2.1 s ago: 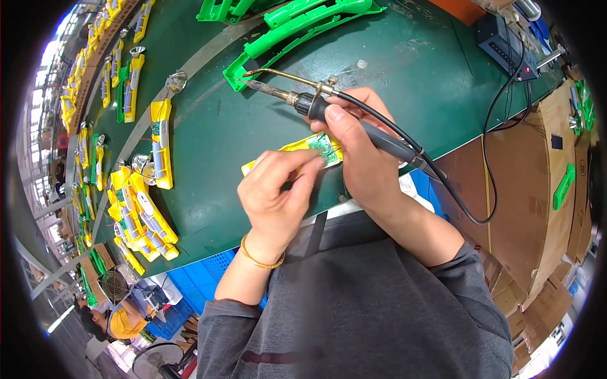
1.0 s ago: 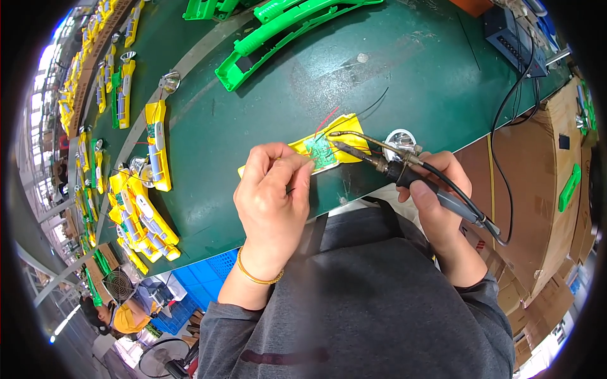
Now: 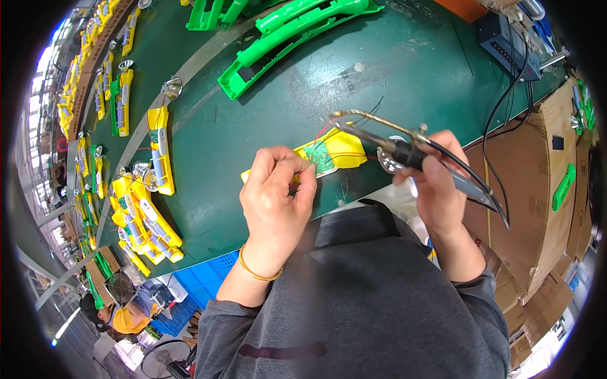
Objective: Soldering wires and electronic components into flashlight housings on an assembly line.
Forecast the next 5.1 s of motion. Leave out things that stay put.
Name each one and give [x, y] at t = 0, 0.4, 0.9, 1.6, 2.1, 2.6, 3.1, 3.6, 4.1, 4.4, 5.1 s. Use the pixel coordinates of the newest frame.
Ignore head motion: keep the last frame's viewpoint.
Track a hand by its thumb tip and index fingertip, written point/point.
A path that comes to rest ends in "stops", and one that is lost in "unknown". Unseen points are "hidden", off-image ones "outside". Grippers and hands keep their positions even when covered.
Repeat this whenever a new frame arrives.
soldering iron with solder feed tube: [419, 160] [341, 130] [333, 131] [330, 134] [355, 135] [419, 171] [408, 171] [421, 163] [406, 143] [447, 120] [459, 121]
yellow flashlight housing with circuit board, battery and reflector: [305, 159] [301, 166] [291, 179] [292, 179] [305, 168] [303, 171] [302, 169] [303, 170] [302, 176] [309, 173] [309, 173]
green flashlight housing half: [265, 61] [265, 61] [265, 61] [265, 61] [265, 61] [265, 61] [265, 61] [265, 61] [265, 61] [274, 50] [300, 139]
left hand: [305, 169]/[301, 166] [302, 173]/[299, 171] [291, 206]/[279, 194] [308, 186]/[319, 176] [308, 181]/[306, 176] [307, 179]/[304, 177] [305, 178]/[304, 175] [307, 178]/[306, 176] [312, 183]/[307, 182] [255, 82]/[249, 71] [267, 170]/[273, 160]
right hand: [429, 158]/[420, 150] [336, 124]/[332, 120] [332, 127]/[333, 125] [331, 129]/[328, 129] [362, 125]/[351, 124] [409, 173]/[410, 164] [399, 176]/[403, 165] [415, 164]/[416, 155] [407, 134]/[402, 132] [456, 110]/[444, 107] [466, 115]/[453, 111]

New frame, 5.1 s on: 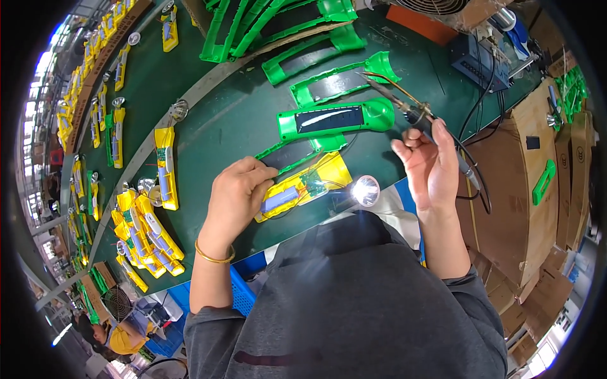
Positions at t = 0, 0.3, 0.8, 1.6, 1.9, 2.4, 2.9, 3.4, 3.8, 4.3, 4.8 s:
soldering iron with solder feed tube: [429, 129] [378, 95] [415, 80] [479, 121] [419, 112] [378, 139] [354, 164] [347, 170] [353, 166] stops
green flashlight housing half: [296, 154] [295, 153] [285, 142] [285, 142] [303, 133] [299, 167] [300, 169] [301, 171] [301, 168] stops
green flashlight housing with solar panel: [335, 118] [327, 115] [385, 83] stops
green flashlight housing half: [343, 82] [347, 80] [342, 60] stops
left hand: [267, 183]/[272, 174] [262, 184]/[269, 173] [330, 156]/[327, 145] [353, 138]/[351, 127] [317, 163]/[315, 154] [266, 182]/[262, 174] [261, 187]/[262, 187] [260, 186]/[262, 186] [265, 183]/[266, 183] [270, 180]/[267, 180] [273, 179]/[268, 179]
right hand: [434, 123]/[422, 121] [384, 86]/[373, 87] [422, 76]/[413, 72] [493, 124]/[479, 119] [428, 104]/[413, 96] [376, 135]/[366, 127] [345, 162]/[347, 157] [330, 176]/[336, 166] [337, 170]/[344, 161] stops

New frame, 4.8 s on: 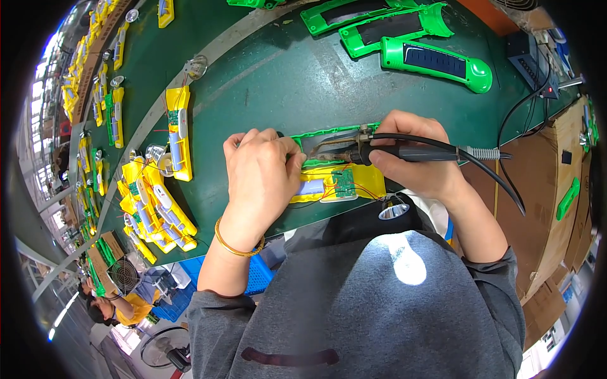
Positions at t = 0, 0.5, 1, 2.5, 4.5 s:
soldering iron with solder feed tube: [394, 153] [429, 142] [440, 122] [446, 138] [487, 117]
green flashlight housing half: [336, 147] [341, 144] [351, 138] [351, 138] [384, 129]
left hand: [296, 156]/[291, 156] [296, 157]/[293, 156] [257, 149]/[255, 141] [300, 146]/[291, 133] [393, 133]/[388, 136]
right hand: [375, 157]/[386, 150] [419, 136]/[417, 131] [441, 115]/[433, 109] [435, 129]/[436, 122] [474, 128]/[478, 118]

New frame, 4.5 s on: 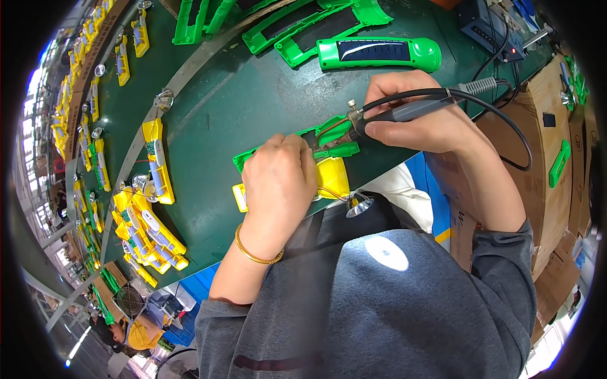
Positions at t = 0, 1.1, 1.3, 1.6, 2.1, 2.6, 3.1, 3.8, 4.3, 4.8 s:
soldering iron with solder feed tube: [389, 117] [413, 94] [431, 74] [365, 90] [345, 90] [347, 87] [353, 95] [330, 96] [343, 95] [335, 113]
yellow flashlight housing with circuit board, battery and reflector: [296, 187] [296, 187] [296, 187] [296, 187] [296, 187] [296, 187] [306, 171] [299, 158] stops
green flashlight housing half: [300, 148] [305, 142] [307, 139] [309, 138] [304, 134] [302, 135] [297, 129] [297, 129] [297, 129] [295, 124]
left hand: [302, 152]/[299, 155] [308, 145]/[304, 149] [309, 143]/[306, 146] [314, 142]/[311, 145] [313, 137]/[312, 135] [251, 177]/[260, 167] [256, 170]/[261, 158] [250, 154]/[252, 147] [252, 151]/[250, 144] [254, 142]/[254, 144]
right hand: [373, 132]/[379, 119] [401, 108]/[405, 97] [421, 66]/[414, 65] [364, 75]/[353, 76] [342, 82]/[340, 76] [340, 78]/[334, 75] [353, 83]/[344, 80] [317, 92]/[319, 87] [333, 96]/[337, 84] [319, 123]/[326, 110]

